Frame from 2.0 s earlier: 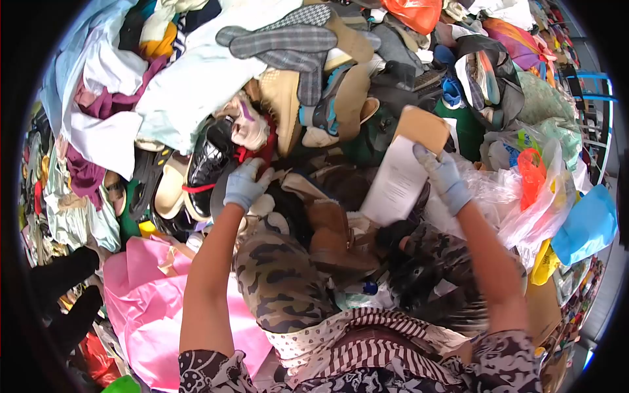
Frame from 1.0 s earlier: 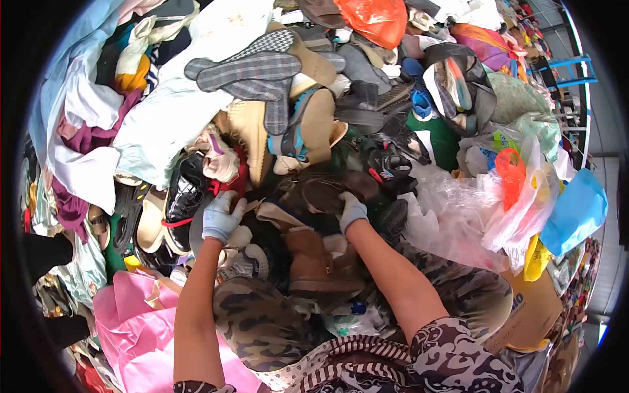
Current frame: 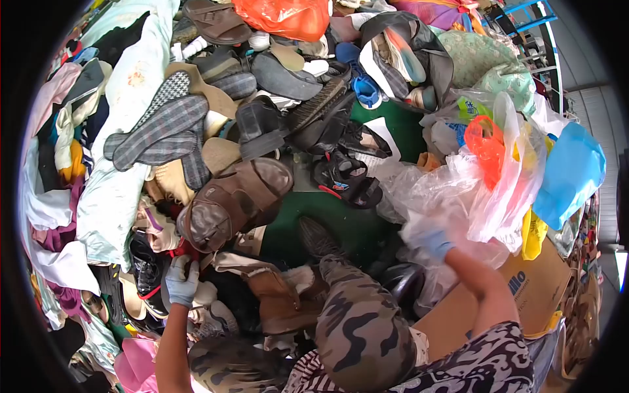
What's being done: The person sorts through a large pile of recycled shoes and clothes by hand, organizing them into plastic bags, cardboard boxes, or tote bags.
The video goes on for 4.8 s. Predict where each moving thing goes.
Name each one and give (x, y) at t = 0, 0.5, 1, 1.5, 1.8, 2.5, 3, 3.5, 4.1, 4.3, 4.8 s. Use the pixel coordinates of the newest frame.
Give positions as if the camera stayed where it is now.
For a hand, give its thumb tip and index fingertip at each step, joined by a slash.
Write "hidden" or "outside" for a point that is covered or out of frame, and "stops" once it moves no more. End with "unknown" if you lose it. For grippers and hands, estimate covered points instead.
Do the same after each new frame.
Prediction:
black shoe with yellow tag: (362, 247) (378, 240) (375, 185) (258, 172) (202, 246) (159, 295) hidden hidden (225, 294) (230, 293) (237, 287)
bunch of gray plaid insoles: (160, 133) (160, 133) (160, 133) (160, 133) (160, 133) (160, 133) (148, 142) (171, 146) (167, 151) (177, 150) (230, 85)
left hand: (194, 265)/(189, 259) (197, 270)/(191, 263) (205, 277)/(200, 268) (202, 283)/(215, 266) (200, 297)/(199, 265) (170, 338)/(158, 319) (205, 354)/(191, 339) (208, 320)/(196, 314) (210, 305)/(197, 304) (213, 305)/(197, 302) (212, 300)/(199, 298)
right hand: (417, 235)/(417, 232) (391, 226)/(385, 226) (388, 198)/(384, 187) (286, 187)/(287, 200) (241, 269)/(236, 285) (289, 86)/(278, 56) (172, 158)/(144, 117) (200, 176)/(174, 128) (196, 156)/(154, 140) (200, 152)/(171, 138) (284, 122)/(278, 90)

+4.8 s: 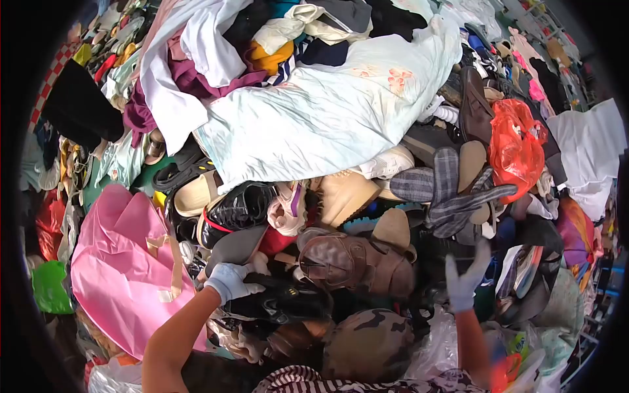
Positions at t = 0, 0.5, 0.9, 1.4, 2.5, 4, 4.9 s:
brown leather sandal: (476, 106) (476, 106) (476, 106) (476, 106) (476, 106) (495, 155) (375, 285)
black shoe with yellow tag: (285, 300) (275, 298) (276, 296) (268, 301) (284, 303) (297, 317) (297, 317)
black helmet: hidden hidden (466, 341) (449, 364) hidden hidden hidden
bunch of gray plaid insoles: (447, 192) (439, 201) (439, 201) (439, 201) (431, 200) (453, 252) (453, 252)
left hand: (262, 292)/(251, 273) (262, 289)/(254, 270) (262, 286)/(257, 268) (266, 292)/(262, 266) (270, 291)/(252, 272) (325, 253)/(322, 228) (295, 251)/(293, 244)
right hand: (447, 263)/(470, 245) (401, 377)/(403, 373) (492, 339)/(498, 324) (478, 346)/(482, 337) (449, 181)/(467, 160) (496, 187)/(495, 182) (386, 295)/(393, 263)

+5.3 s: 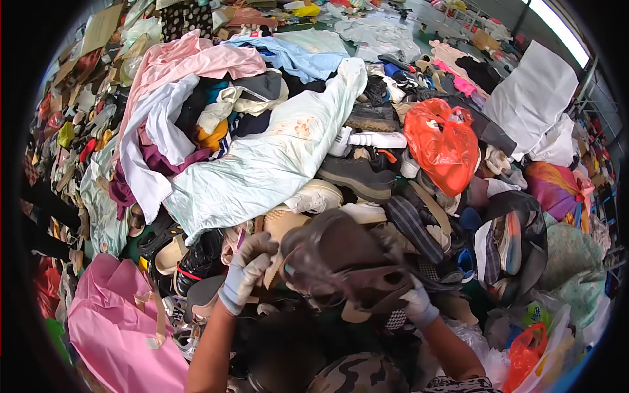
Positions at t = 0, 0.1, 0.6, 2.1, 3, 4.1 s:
brown leather sandal: (322, 270) (370, 222) hidden hidden hidden hidden
brown leather sandal: (362, 257) (415, 217) hidden hidden hidden hidden
pale mint floral sheet: (267, 157) (267, 157) (272, 152) (202, 167) stops
glossy black shoe with cream sole: (200, 263) (200, 263) (200, 263) (292, 332) (285, 328) (286, 338)
white low-top sneaker: (314, 196) (314, 196) (314, 196) (289, 195) (371, 189) (392, 183)
white low-top sneaker: (362, 213) (362, 213) (362, 213) (362, 213) (362, 213) (368, 300)
left hand: (269, 259)/(263, 238) (263, 242)/(247, 210) (210, 191)/(207, 189) (286, 388)/(284, 388) (290, 371)/(299, 368) (231, 348)/(233, 329)
right hand: (399, 293)/(395, 269) (436, 265)/(429, 249) (386, 252)/(386, 243) (304, 207)/(310, 193) (384, 201)/(369, 195) (381, 286)/(391, 284)

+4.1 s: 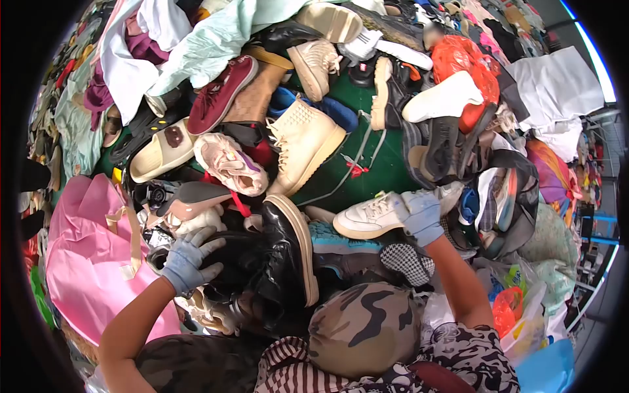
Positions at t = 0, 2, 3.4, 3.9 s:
white low-top sneaker: (374, 216) (437, 203) stops
brown patterned tote bag with black straps: (253, 95) (253, 95) (398, 195) (311, 9)
left hand: (219, 269)/(221, 243) (223, 264)/(226, 244) (174, 251)/(164, 227) (179, 273)/(158, 247)
right hand: (394, 201)/(402, 201) (409, 153)/(394, 156) (431, 187)/(444, 179) outside

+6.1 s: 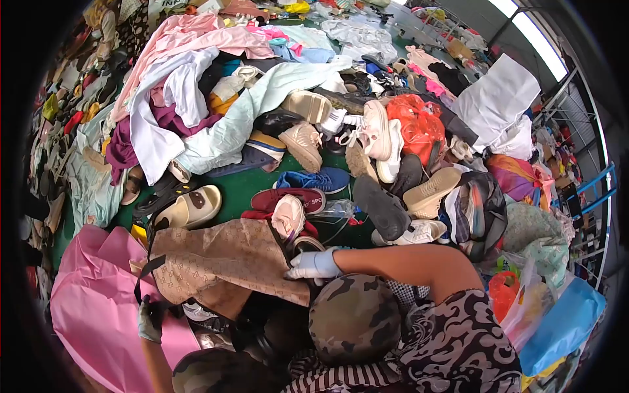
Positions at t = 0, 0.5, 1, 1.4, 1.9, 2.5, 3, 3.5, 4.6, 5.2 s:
brown patterned tote bag with black straps: (224, 263) (284, 106) (319, 45) (319, 45) (319, 45) (319, 45) (319, 45) (319, 45) hidden hidden
dark gray running shoe: (381, 206) (381, 206) (372, 211) (379, 220) (375, 225) (416, 188) (370, 213) stops
pink tote bag: (108, 305) (108, 305) (108, 305) (108, 305) (108, 305) (108, 305) (108, 305) (108, 305) (112, 307) (81, 307)
pale pink sneaker with purple stripe: (288, 217) (288, 217) (288, 217) (288, 217) (288, 217) (288, 217) (288, 217) (288, 217) (280, 228) (270, 231)
left hand: (145, 298)/(148, 295) (168, 309)/(164, 304) (171, 303)/(167, 294) (168, 297)/(162, 287) (168, 299)/(166, 290) (159, 300)/(156, 294) (169, 250)/(164, 240) (180, 323)/(170, 308) (191, 345)/(168, 329) (123, 352)/(111, 340)
right hand: (288, 270)/(298, 270) (351, 44)/(356, 33) (368, 236)/(379, 214) (370, 252)/(370, 232) (369, 265)/(367, 257) (413, 225)/(410, 219) (396, 176)/(400, 165) (442, 214)/(445, 203) (295, 235)/(284, 233) (234, 284)/(224, 257)

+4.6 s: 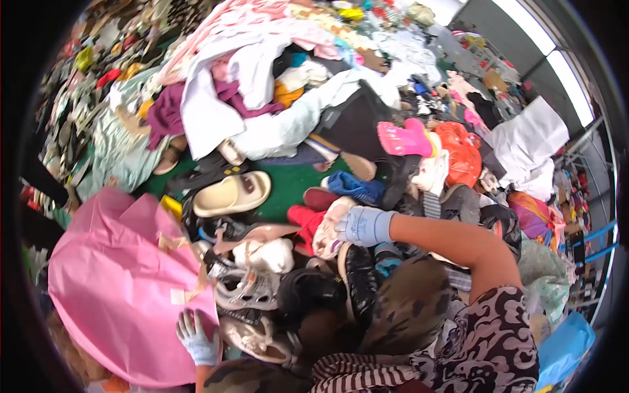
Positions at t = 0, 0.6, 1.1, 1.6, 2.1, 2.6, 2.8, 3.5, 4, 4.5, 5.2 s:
pink tote bag: (128, 280) (85, 270) (105, 310) stops
gray and white sneaker with orange trim: (246, 288) (246, 288) (254, 298) (331, 219) (301, 180) (301, 180) (301, 180) (301, 180) (301, 180) (301, 180) hidden
black mailer bag with white label: hidden (223, 287) (223, 287) (148, 319) (199, 371) stops
white plush toy: (263, 254) (263, 254) (263, 254) (263, 254) (244, 268) (380, 237) (334, 273) (266, 300) stops
pink high-heeled shoe: (258, 234) (258, 234) (258, 234) (258, 234) (253, 236) (373, 192) (341, 181) (278, 241) hidden hidden hidden
white Fila sneaker: hidden (206, 332) (206, 332) (206, 332) (206, 332) (177, 314) (183, 323) (199, 311) (180, 341) (170, 350) (142, 366)
white Fila sneaker: (255, 339) (255, 339) (255, 339) (255, 339) (255, 339) (255, 339) (255, 339) (236, 329) (191, 342) (200, 358) (205, 336)
left hand: (212, 332)/(191, 312) (124, 326)/(112, 310) (172, 312)/(165, 307) (147, 332)/(146, 327) (232, 339)/(215, 327) (199, 302)/(192, 290) (198, 286)/(197, 273) (236, 353)/(217, 344) (198, 368)/(183, 366) (213, 373)/(202, 372) (173, 364)/(164, 352)
right hand: (352, 237)/(341, 233) (281, 276)/(275, 247) (265, 320)/(268, 284) (325, 240)/(326, 227) (262, 269)/(256, 244) (392, 200)/(392, 187) (329, 243)/(327, 224) (240, 330)/(237, 322) (234, 369)/(228, 362) (225, 372)/(219, 368) (250, 346)/(248, 344)

